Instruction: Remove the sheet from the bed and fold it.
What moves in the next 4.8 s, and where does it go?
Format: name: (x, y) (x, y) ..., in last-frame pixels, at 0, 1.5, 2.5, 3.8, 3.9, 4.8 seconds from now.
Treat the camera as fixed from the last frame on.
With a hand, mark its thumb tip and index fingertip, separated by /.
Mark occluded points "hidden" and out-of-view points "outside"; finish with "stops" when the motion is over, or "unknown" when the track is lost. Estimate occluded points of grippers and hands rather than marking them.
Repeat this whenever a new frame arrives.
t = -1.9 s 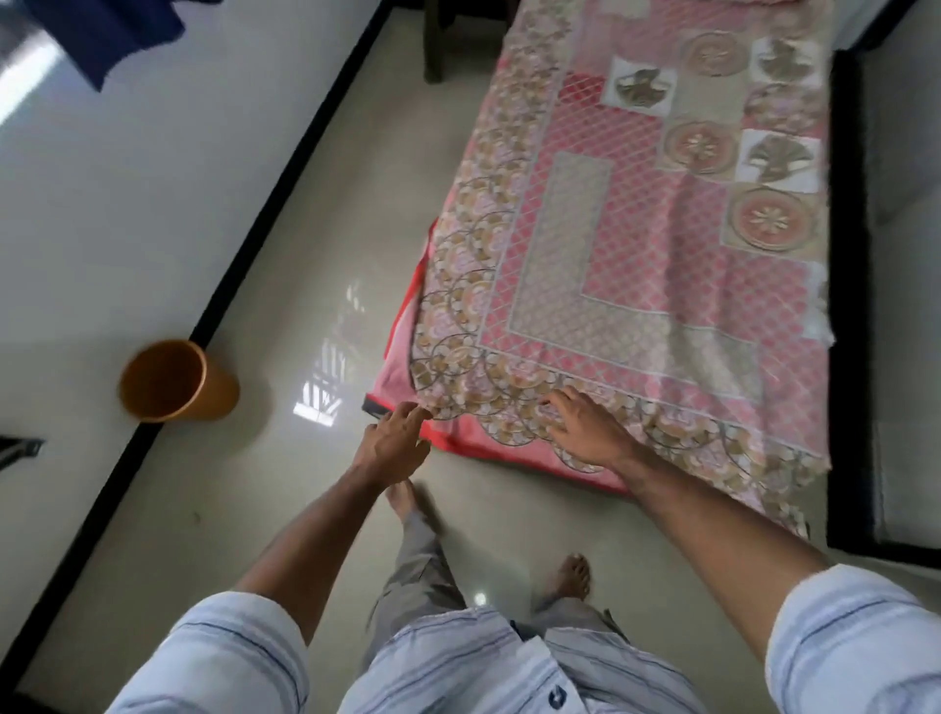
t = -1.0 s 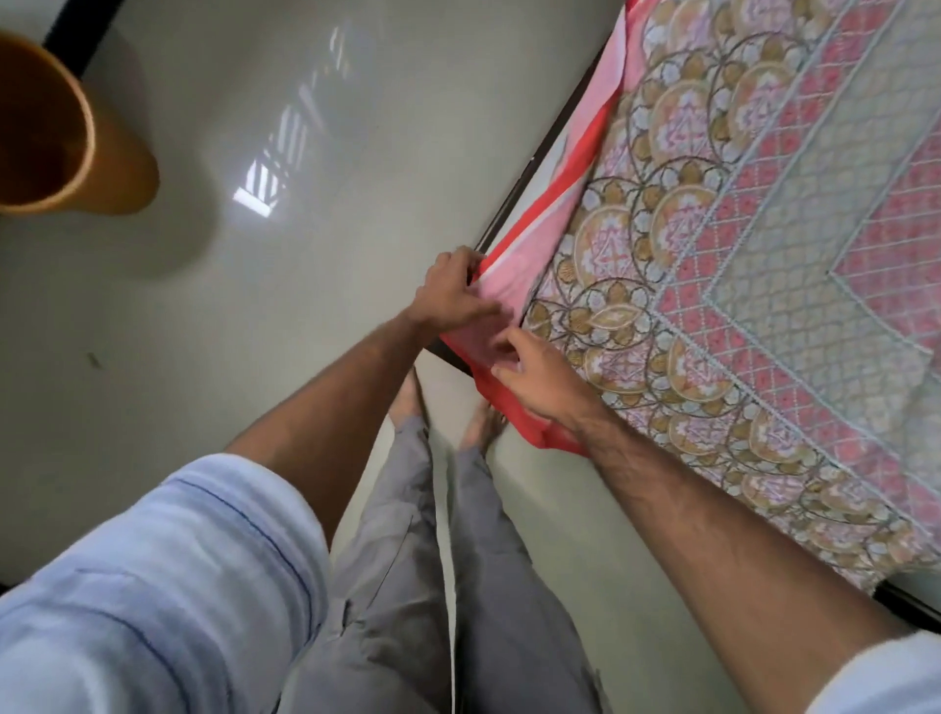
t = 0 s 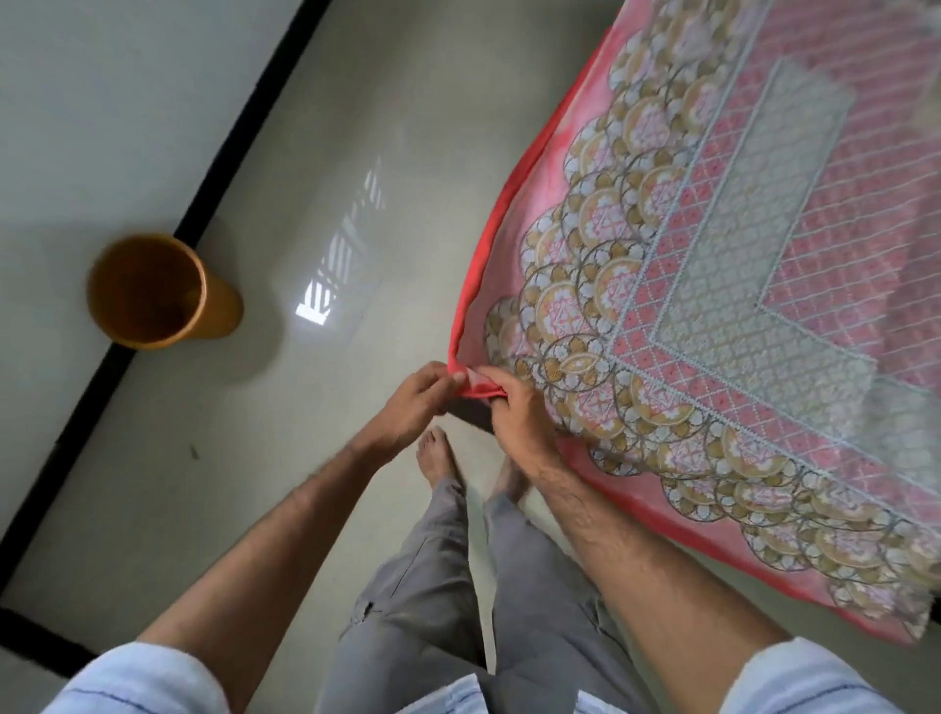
pink patterned bed sheet: (728, 294) outside outside outside outside outside
left hand: (462, 375)/(468, 391) outside outside unknown

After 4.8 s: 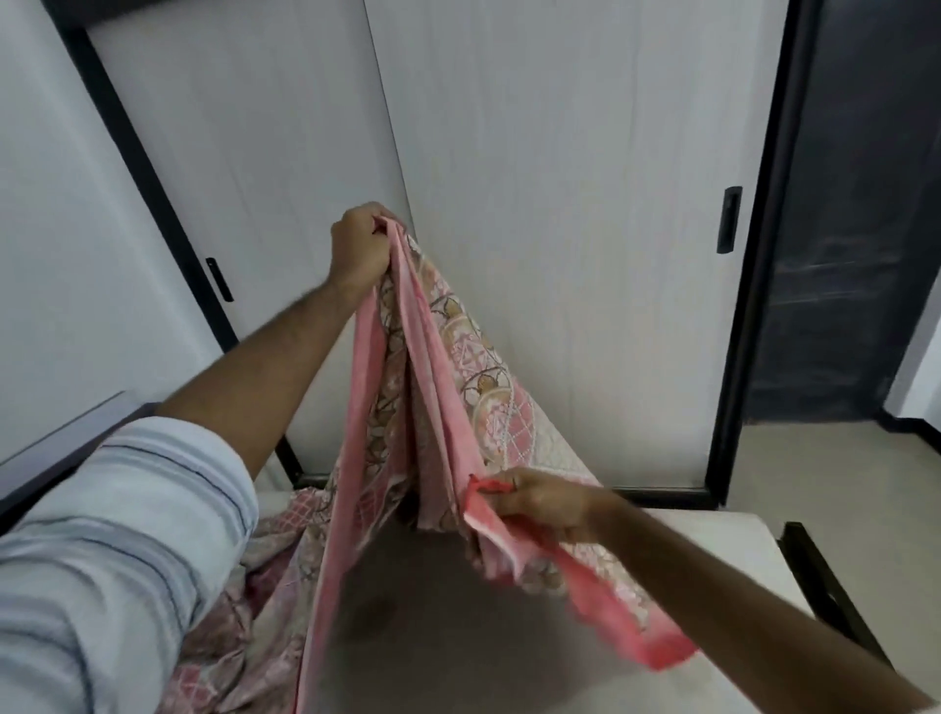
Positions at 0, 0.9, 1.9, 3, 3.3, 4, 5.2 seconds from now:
pink patterned bed sheet: (412, 456) (300, 520) (409, 473) (397, 520) (362, 531) (324, 533) (328, 501)
left hand: (375, 245)/(403, 233) (317, 353)/(333, 350) (402, 490)/(407, 476) (272, 513)/(273, 508) (224, 490)/(232, 486) (247, 438)/(254, 443) (218, 489)/(232, 487)
right hand: (478, 515)/(464, 531) (491, 479)/(473, 477) (449, 299)/(432, 301) (532, 296)/(531, 304) (452, 333)/(456, 334) (381, 379)/(395, 353) (365, 376)/(343, 375)

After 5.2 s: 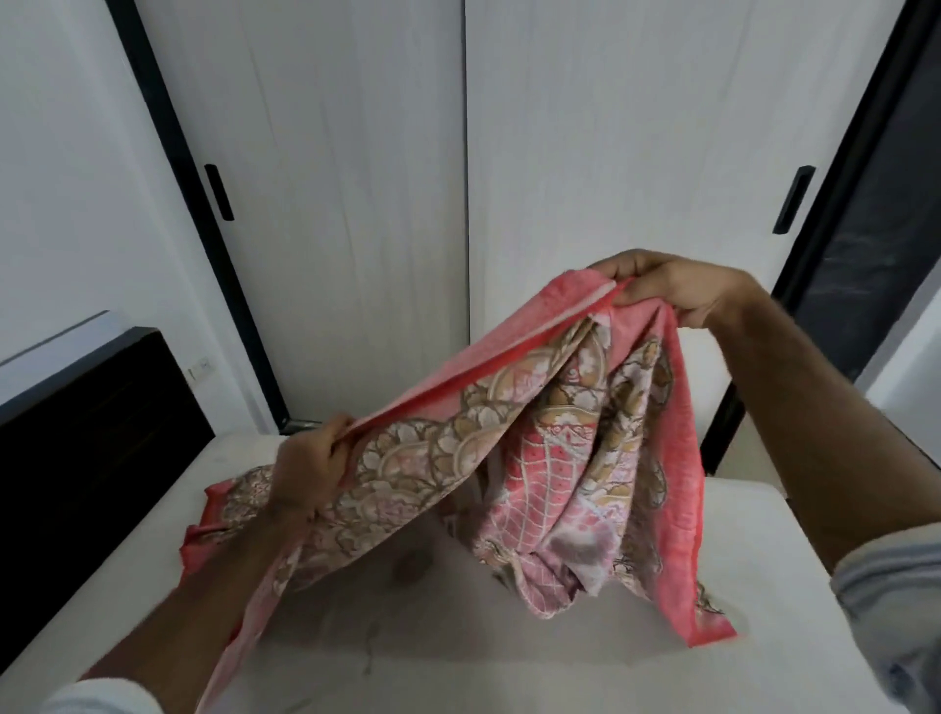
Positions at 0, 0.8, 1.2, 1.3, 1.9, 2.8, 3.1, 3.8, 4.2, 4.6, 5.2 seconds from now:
pink patterned bed sheet: (515, 449) (473, 519) (476, 495) (479, 486) (514, 467) (510, 531) (515, 495) (512, 552) (524, 541) (524, 531) (542, 531)
left hand: (355, 428)/(354, 426) (451, 392)/(442, 367) (478, 462)/(457, 453) (490, 450)/(465, 431) (440, 388)/(443, 392) (483, 461)/(467, 416) (453, 513)/(447, 475) (469, 449)/(462, 422) (476, 496)/(469, 444) (481, 470)/(473, 416) (474, 389)/(474, 400)
right hand: (602, 310)/(564, 307) (479, 367)/(463, 366) (483, 285)/(463, 286) (486, 270)/(462, 273) (629, 246)/(622, 248) (538, 346)/(521, 342) (596, 272)/(578, 270) (511, 459)/(489, 411) (537, 425)/(543, 435) (538, 398)/(533, 407) (548, 408)/(543, 418)

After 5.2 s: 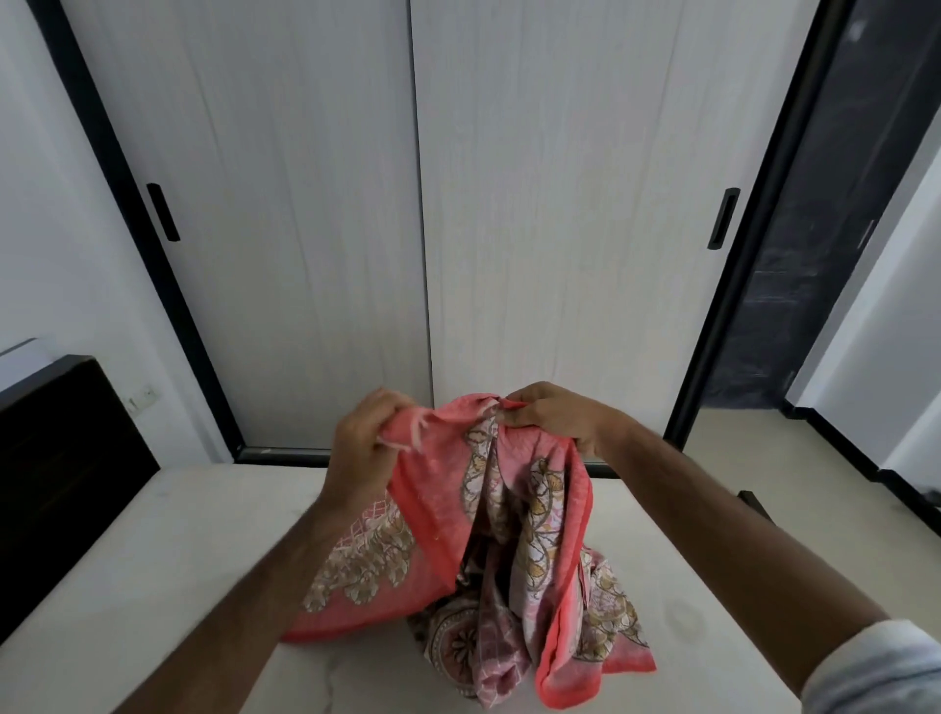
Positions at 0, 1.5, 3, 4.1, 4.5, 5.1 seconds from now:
pink patterned bed sheet: (493, 545) (529, 587) (509, 597) (519, 596) (507, 604) (523, 591)
left hand: (420, 406)/(421, 416) (573, 489)/(564, 504) (531, 490)/(532, 496) (543, 484)/(553, 479) (514, 488)/(530, 489) (483, 600)/(515, 567)
right hand: (496, 421)/(492, 431) (572, 484)/(586, 456) (550, 514)/(551, 494) (544, 500)/(556, 481) (522, 527)/(523, 505) (519, 625)/(505, 580)

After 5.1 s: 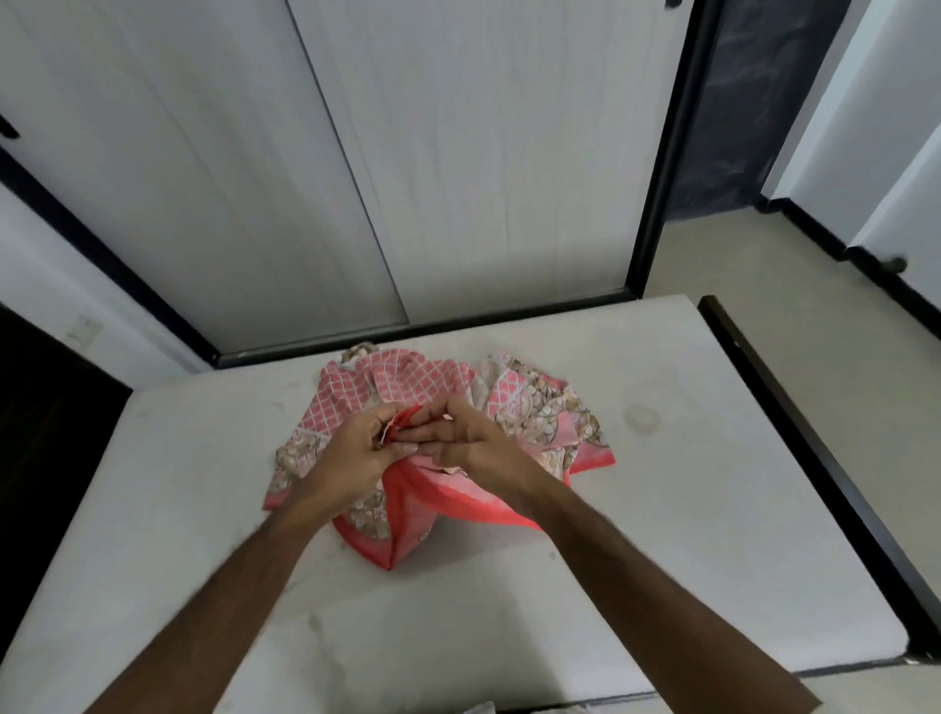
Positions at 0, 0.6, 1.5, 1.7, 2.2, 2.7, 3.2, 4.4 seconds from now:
pink patterned bed sheet: (441, 434) (427, 470) (386, 519) (399, 485) (411, 460) (412, 453) (408, 453) hidden
left hand: (409, 449)/(429, 416) (351, 621)/(363, 597) outside/(213, 712) outside/(206, 698) outside outside outside unknown
right hand: (438, 464)/(419, 429) (486, 583)/(472, 543) (407, 601)/(390, 577) (426, 567)/(419, 551) (445, 531)/(431, 529) (453, 504)/(430, 502) (441, 517)/(431, 520) unknown

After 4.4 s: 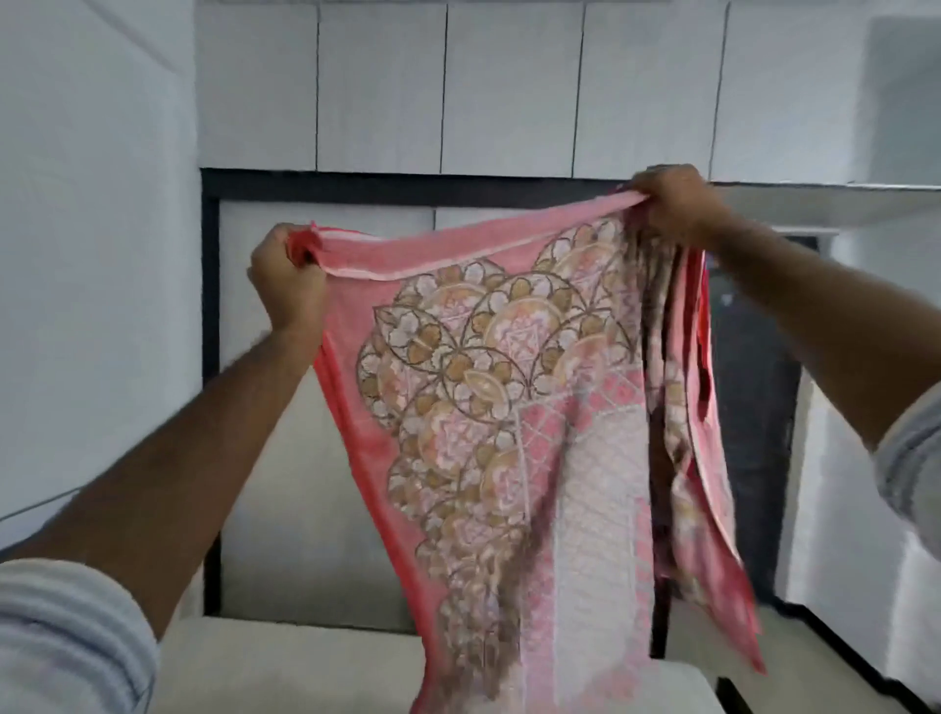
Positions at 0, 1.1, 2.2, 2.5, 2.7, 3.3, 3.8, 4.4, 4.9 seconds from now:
pink patterned bed sheet: (537, 456) (427, 550) (469, 614) (427, 619) (411, 607) (398, 673) outside outside outside
left hand: (299, 258)/(310, 238) (240, 270)/(259, 253) (93, 213)/(123, 221) (203, 313)/(209, 319) (264, 389)/(255, 388) (287, 534)/(287, 532) (335, 649)/(331, 618) outside outside
right hand: (639, 219)/(626, 203) (600, 360)/(605, 376) (586, 267)/(572, 306) (541, 378)/(547, 387) (509, 431)/(520, 434) (469, 539)/(469, 539) (475, 706)/(466, 688) outside (600, 693)/(625, 677)

